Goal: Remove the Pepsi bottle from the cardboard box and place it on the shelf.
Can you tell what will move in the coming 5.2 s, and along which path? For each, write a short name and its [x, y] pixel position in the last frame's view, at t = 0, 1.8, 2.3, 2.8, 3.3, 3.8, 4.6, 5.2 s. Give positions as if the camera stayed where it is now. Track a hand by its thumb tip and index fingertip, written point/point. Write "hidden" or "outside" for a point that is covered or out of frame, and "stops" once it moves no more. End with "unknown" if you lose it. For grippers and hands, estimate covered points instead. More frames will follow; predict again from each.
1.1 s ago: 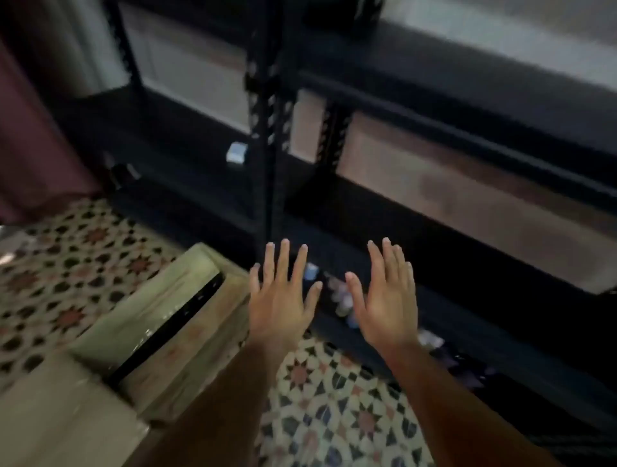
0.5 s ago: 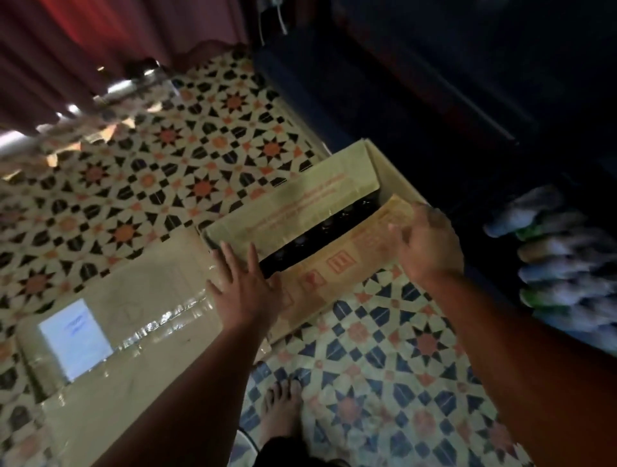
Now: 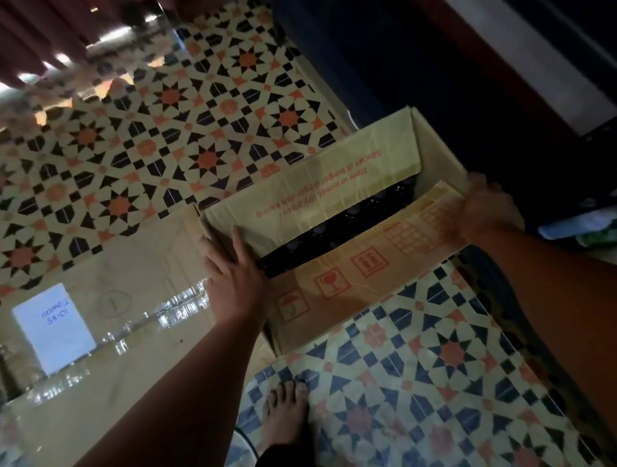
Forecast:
cardboard box with red print: [337, 236] [379, 288] [391, 299] [463, 374] [533, 450] outside outside outside
left hand: [268, 267]/[231, 227] [298, 374]/[291, 355] [301, 373]/[297, 351] [306, 367]/[306, 345] unknown
right hand: [458, 204]/[475, 180] [536, 353]/[539, 358] [554, 383]/[558, 388] outside unknown

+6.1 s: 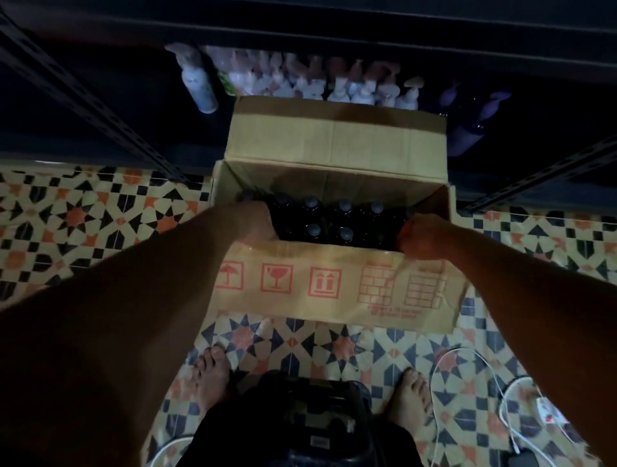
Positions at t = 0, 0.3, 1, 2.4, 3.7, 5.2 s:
Pepsi bottle: [344, 213] [344, 213] [344, 213] [345, 220] [366, 247] hidden
Pepsi bottle: hidden [407, 223] [407, 223] [406, 236] [454, 366] hidden
left hand: [276, 242]/[267, 244] [310, 302]/[294, 297] [320, 330]/[318, 313] [382, 215]/[377, 199] [491, 159]/[447, 126] unknown
right hand: [400, 241]/[402, 247] [368, 312]/[371, 305] [361, 335]/[358, 319] [402, 217]/[401, 212] [529, 205]/[539, 162] unknown

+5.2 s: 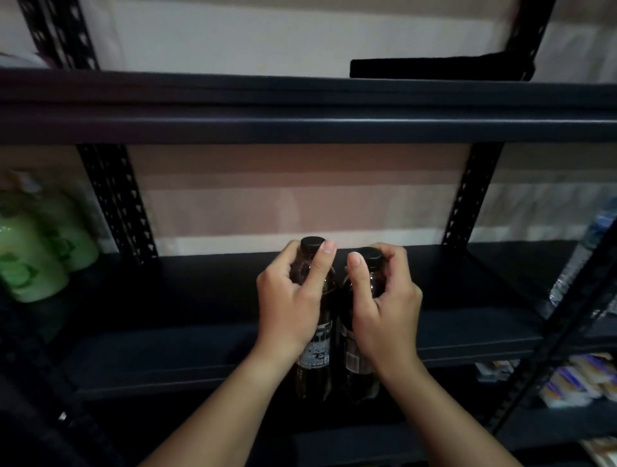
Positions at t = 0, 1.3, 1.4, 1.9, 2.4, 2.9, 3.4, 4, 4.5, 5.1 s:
Pepsi bottle: [314, 323] [324, 261] [323, 263] [321, 264] [323, 265] [327, 264] [327, 264] [327, 263] [328, 263] [333, 261]
Pepsi bottle: [362, 327] [360, 261] [360, 262] [358, 263] [360, 264] [362, 264] [362, 264] [362, 263] [364, 263] [369, 262]
left hand: [327, 243]/[324, 269] [336, 240]/[318, 225] [340, 265]/[310, 245] [332, 293]/[314, 269] [339, 296]/[318, 274] [343, 300]/[319, 271] [337, 299]/[317, 272] [343, 298]/[322, 270] [333, 300]/[319, 271] [342, 299]/[325, 269]
right hand: [355, 256]/[365, 253] [341, 255]/[370, 225] [338, 275]/[375, 234] [344, 302]/[369, 273] [337, 304]/[363, 273] [341, 307]/[366, 274] [345, 305]/[369, 271] [342, 302]/[370, 271] [348, 303]/[373, 269] [351, 299]/[379, 268]

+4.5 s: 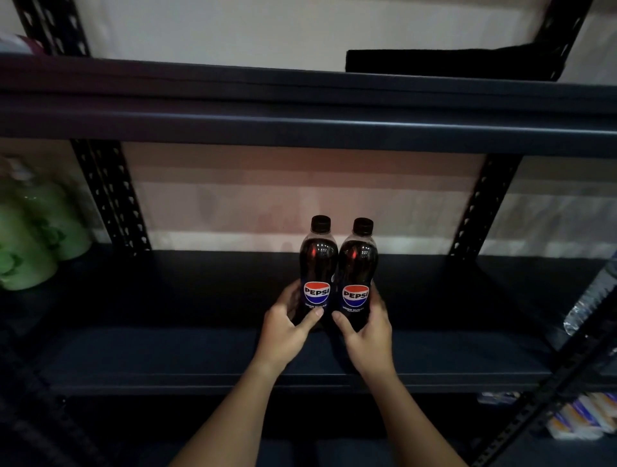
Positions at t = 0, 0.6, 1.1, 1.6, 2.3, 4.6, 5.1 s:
Pepsi bottle: [317, 272] [322, 270] [386, 252] [419, 229] [428, 224] stops
Pepsi bottle: [357, 274] [362, 273] [422, 255] [449, 232] [456, 226] hidden [454, 228]
left hand: [320, 311]/[307, 280] [329, 312]/[312, 278] [391, 285]/[376, 258] [423, 257]/[409, 235] [428, 253]/[424, 231] [429, 255]/[421, 232] [423, 290]/[420, 273]
right hand: [335, 316]/[366, 281] [339, 312]/[373, 281] [400, 288]/[426, 267] [430, 262]/[451, 245] [438, 252]/[459, 237] unknown

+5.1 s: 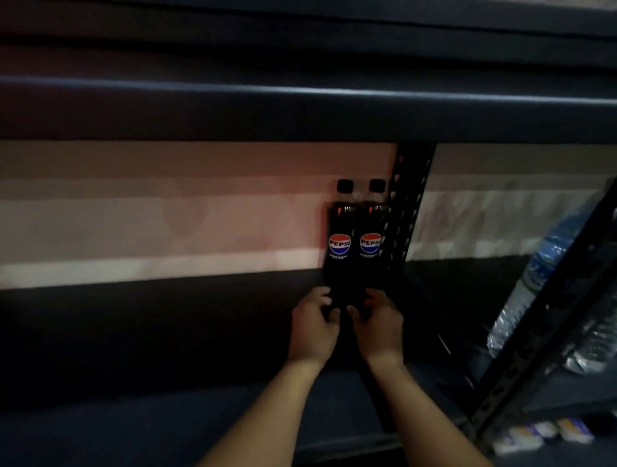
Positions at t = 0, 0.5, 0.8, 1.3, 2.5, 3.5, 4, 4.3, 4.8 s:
left hand: [334, 313]/[330, 292] outside/[284, 466] outside outside outside outside outside outside outside/[4, 415]
right hand: [352, 309]/[367, 293] [280, 464]/[282, 461] outside outside outside outside outside outside [41, 439]/[85, 432]

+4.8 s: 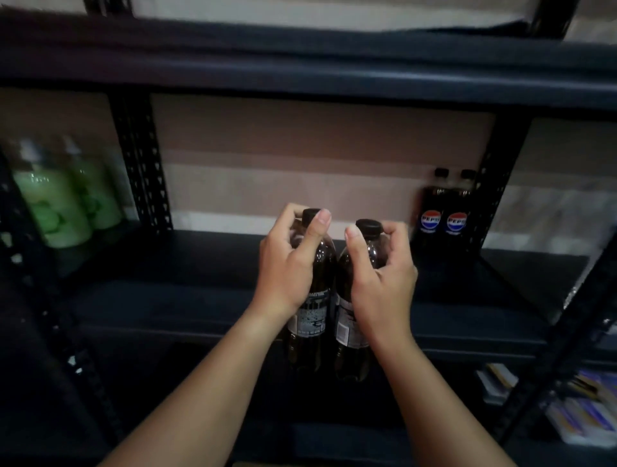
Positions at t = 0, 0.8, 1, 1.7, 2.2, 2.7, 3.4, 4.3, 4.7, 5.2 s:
Pepsi bottle: [309, 292] [317, 247] [317, 239] [316, 239] [315, 244] [314, 244] [316, 242] stops
Pepsi bottle: [359, 300] [354, 252] [352, 244] [352, 242] [352, 245] [352, 246] [351, 245] stops
left hand: [326, 213]/[324, 227] [328, 196]/[327, 202] [326, 193]/[325, 200] [325, 246]/[305, 228] [325, 272]/[307, 247] [327, 276]/[304, 248] [324, 275]/[303, 256] [326, 277]/[306, 252] [319, 278]/[307, 255] [325, 275]/[308, 251]
right hand: [353, 230]/[363, 236] [349, 206]/[359, 206] [347, 203]/[359, 197] [330, 256]/[364, 229] [333, 277]/[362, 250] [327, 279]/[359, 256] [332, 278]/[361, 256] [334, 279]/[360, 256] [339, 276]/[360, 255] [338, 276]/[360, 257]

